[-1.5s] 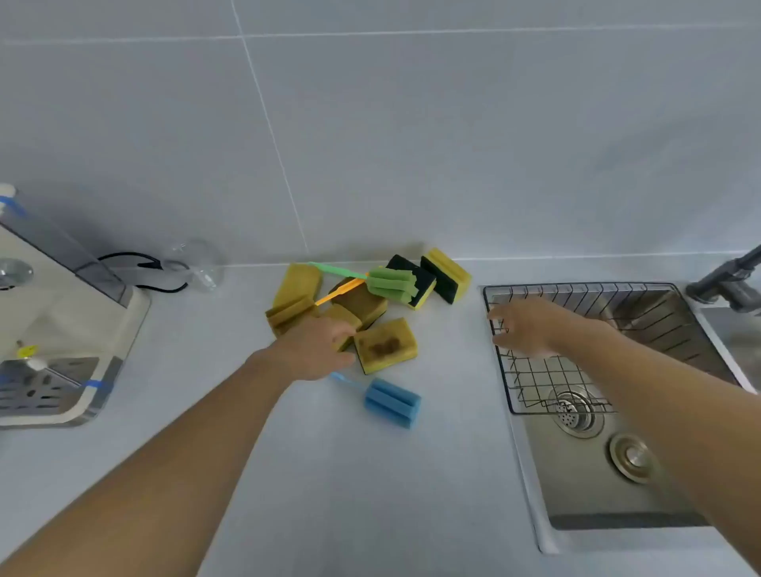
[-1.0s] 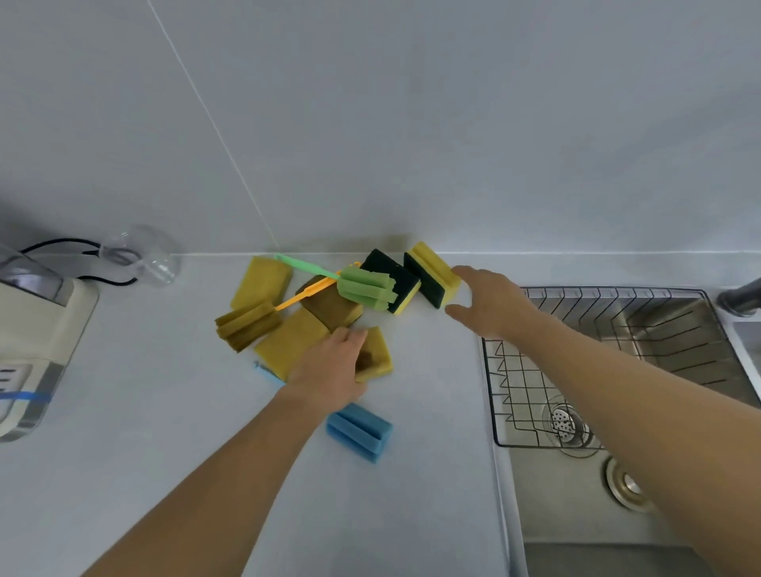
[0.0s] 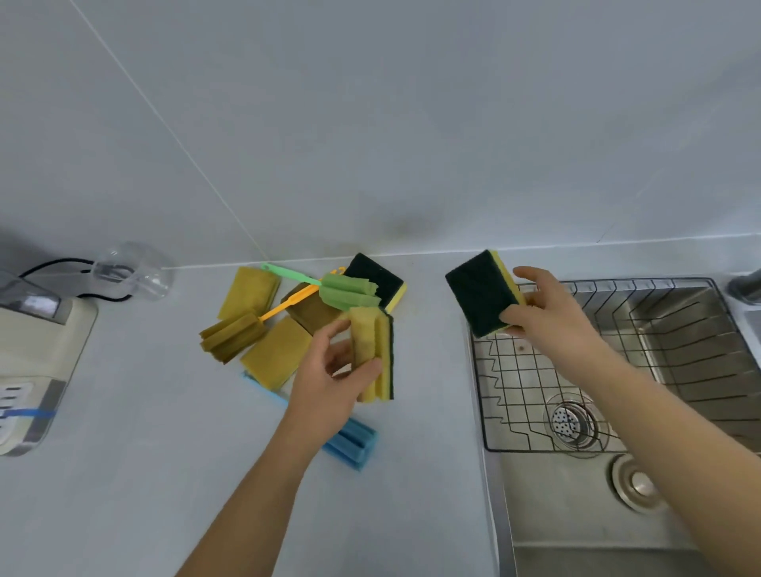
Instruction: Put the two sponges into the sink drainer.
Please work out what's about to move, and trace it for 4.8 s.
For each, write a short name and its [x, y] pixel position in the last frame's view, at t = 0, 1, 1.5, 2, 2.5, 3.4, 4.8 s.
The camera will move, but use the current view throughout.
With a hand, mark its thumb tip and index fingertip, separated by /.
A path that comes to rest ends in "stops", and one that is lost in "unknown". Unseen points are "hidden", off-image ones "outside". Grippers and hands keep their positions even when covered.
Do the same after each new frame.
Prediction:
stained yellow and green sponge: [372, 352] [495, 372] [556, 344] [542, 345] [558, 353] [531, 346] [514, 332]
yellow and green sponge: [485, 293] [610, 370] [606, 341] [600, 346] [595, 343] [557, 333] [560, 330]
left hand: [378, 360]/[356, 320] [487, 362]/[484, 355] [544, 333]/[540, 332] [530, 342]/[520, 335] [551, 381]/[553, 317] [518, 362]/[524, 315] [414, 374]/[405, 344]
right hand: [503, 314]/[510, 271] [629, 393]/[612, 373] [626, 356]/[616, 338] [617, 361]/[612, 343] [595, 378]/[587, 311] [559, 362]/[541, 314] [508, 345]/[501, 336]

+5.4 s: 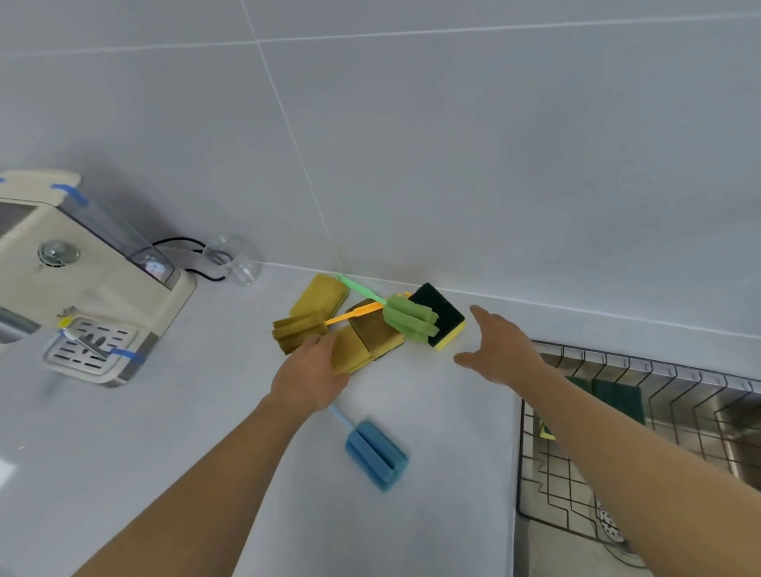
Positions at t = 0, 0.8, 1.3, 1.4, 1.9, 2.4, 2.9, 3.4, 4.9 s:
yellow and green sponge: [346, 351] [350, 350] [346, 343] [351, 346] [445, 382] [443, 394] [450, 397] [455, 395] [591, 404]
yellow and dark green sponge: [438, 314] [433, 313] [469, 316] [479, 321] [497, 386] [497, 397] [488, 401] [508, 398] [629, 406]
left hand: [348, 372]/[339, 339] [329, 395]/[331, 360] [337, 355]/[332, 339] [344, 357]/[341, 344] [430, 372]/[425, 365] [416, 382]/[408, 357] [447, 426]/[453, 353] [459, 422]/[463, 363] [594, 429]/[596, 366]
right hand: [455, 355]/[474, 302] [424, 350]/[446, 308] [463, 345]/[487, 310] [471, 348]/[498, 312] [476, 413]/[505, 366] [492, 431]/[511, 370] [495, 435]/[482, 361] [511, 428]/[505, 356] [630, 434]/[623, 368]

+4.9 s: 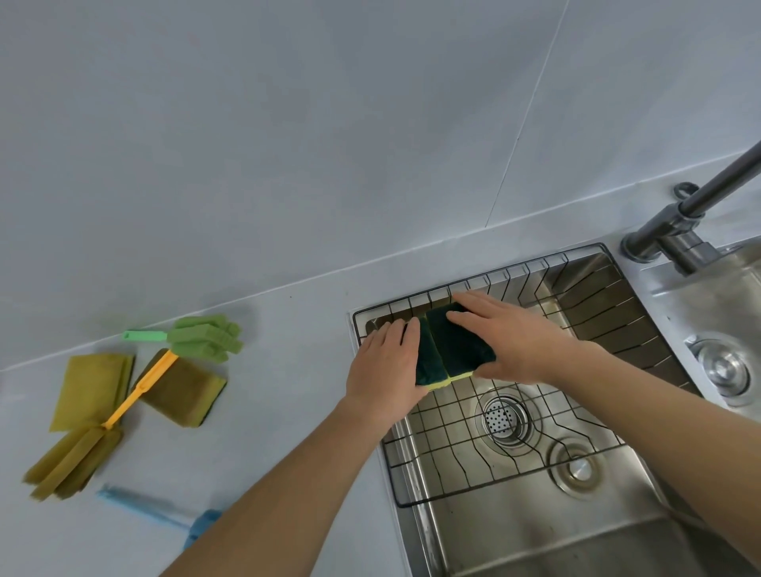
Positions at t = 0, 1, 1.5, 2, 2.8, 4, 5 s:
yellow and green sponge: [429, 355] [412, 355] stops
yellow and green sponge: [93, 390] [93, 390] [93, 390] [93, 390] [91, 387] [37, 415] [219, 444]
brownish yellow and green sponge: [182, 388] [182, 388] [182, 388] [182, 388] [180, 386] [220, 472] [330, 482]
left hand: [439, 378]/[420, 314] [351, 430]/[341, 389] [119, 554]/[120, 519] outside [77, 407]/[77, 402] [23, 450]/[19, 402] [208, 454]/[214, 435]
right hand: [467, 368]/[442, 305] [456, 393]/[449, 361] [281, 431]/[278, 385] [190, 446]/[220, 380] [171, 424]/[212, 370] [206, 483]/[232, 409] [332, 474]/[369, 445]

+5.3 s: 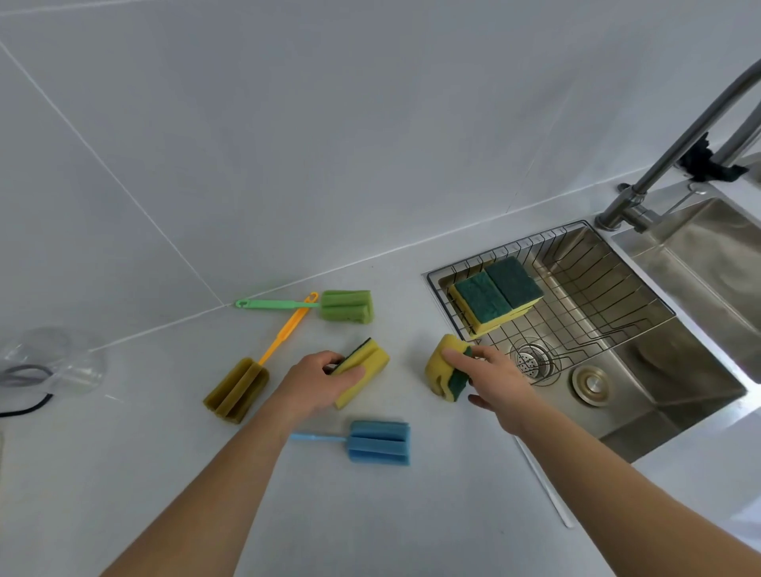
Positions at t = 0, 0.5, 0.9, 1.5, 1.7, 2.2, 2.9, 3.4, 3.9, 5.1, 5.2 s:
yellow and green sponge: [359, 370] [366, 375] [362, 367] [438, 350] [477, 332] [543, 301] [583, 270] [575, 275] [587, 253] [544, 290] [543, 289]
brownish yellow and green sponge: [449, 368] [440, 368] [460, 371] [551, 323] [583, 304] [604, 276] [595, 275] [580, 279] [594, 272] [561, 283] [558, 281]
left hand: [362, 365]/[352, 361] [372, 374]/[348, 358] [373, 360]/[351, 350] [437, 333]/[427, 328] [482, 323]/[459, 306] [566, 294]/[524, 285] [595, 272]/[573, 254] [586, 275]/[563, 253] [596, 252]/[573, 232] [551, 297]/[533, 254] [551, 296]/[531, 256]
right hand: [445, 350]/[461, 351] [427, 359]/[450, 346] [441, 374]/[473, 331] [547, 352]/[549, 296] [578, 332]/[575, 279] [607, 302]/[594, 246] [598, 289]/[579, 247] [584, 298]/[561, 254] [597, 287]/[576, 246] [573, 298]/[548, 258] [568, 295]/[545, 258]

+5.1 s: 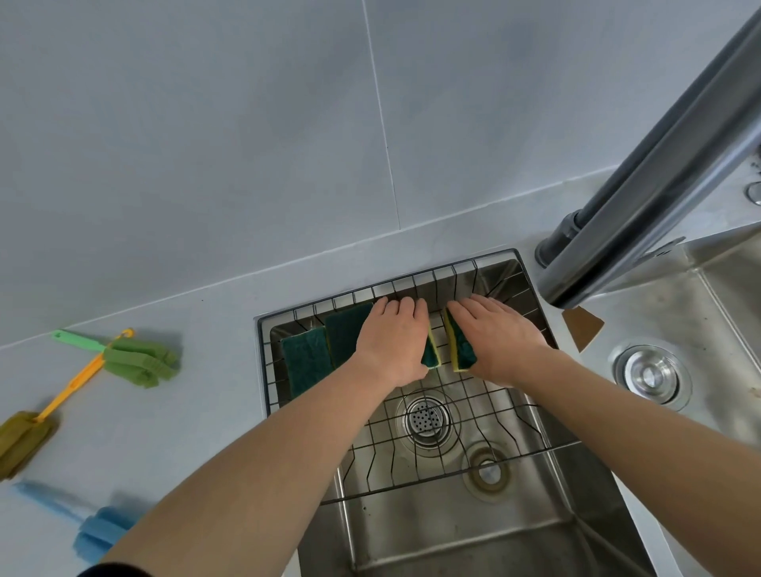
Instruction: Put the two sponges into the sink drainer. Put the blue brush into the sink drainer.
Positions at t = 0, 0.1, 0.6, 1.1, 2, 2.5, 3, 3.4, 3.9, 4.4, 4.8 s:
yellow and green sponge: [430, 347] [430, 346] [432, 347] [409, 367] [409, 367] [409, 367] [409, 367] [409, 367] [409, 367] hidden hidden
brownish yellow and green sponge: [459, 340] [452, 339] [448, 338] [424, 332] [401, 336] [409, 335] stops
blue sponge brush: [99, 532] [99, 532] [99, 532] [99, 532] [99, 532] [99, 532] [99, 532] [99, 532] [103, 541] [97, 548] [81, 574]
left hand: [428, 365]/[423, 296] [428, 363]/[419, 299] [434, 362]/[428, 295] [362, 355]/[353, 315] [324, 381]/[311, 341] [177, 469]/[179, 433] outside/[10, 524] outside/[8, 507] [30, 514]/[56, 486] [28, 531]/[40, 518] [6, 569]/[21, 556]
right hand: [466, 367]/[446, 303] [456, 362]/[439, 303] [450, 363]/[432, 303] [427, 364]/[404, 295] [406, 375]/[387, 305] [388, 427]/[395, 393] [209, 494]/[224, 440] [103, 550]/[128, 489] [100, 568]/[127, 513] [106, 563]/[121, 521] outside/[96, 543]

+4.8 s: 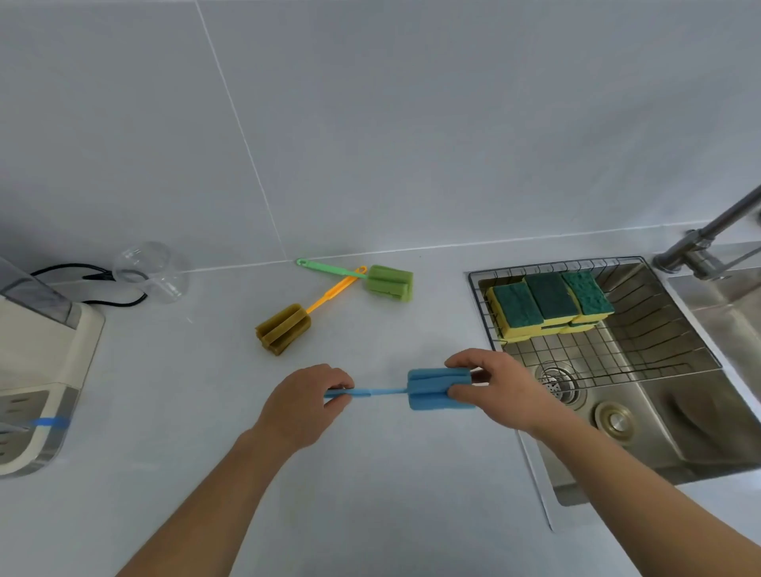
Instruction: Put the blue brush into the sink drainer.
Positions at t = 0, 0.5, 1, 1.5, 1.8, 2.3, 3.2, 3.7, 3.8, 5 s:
blue sponge brush: [426, 389] [519, 377] [638, 367] [690, 348] [682, 340] [642, 329] [629, 316] [635, 315] [640, 315] [664, 318]
left hand: [350, 388]/[353, 384] [416, 394]/[417, 388] [501, 381]/[510, 373] [574, 369]/[579, 364] [573, 354]/[574, 355] [553, 347]/[548, 353] [562, 345]/[552, 339] [564, 351]/[551, 341] [569, 349]/[557, 340] [372, 388]/[363, 378]
right hand: [449, 387]/[445, 365] [548, 367]/[546, 352] [656, 363]/[647, 345] [692, 343]/[681, 327] [683, 355]/[665, 327] [640, 339]/[627, 323] [627, 327]/[616, 315] [631, 333]/[618, 316] [635, 332]/[621, 315] [532, 325]/[521, 316]

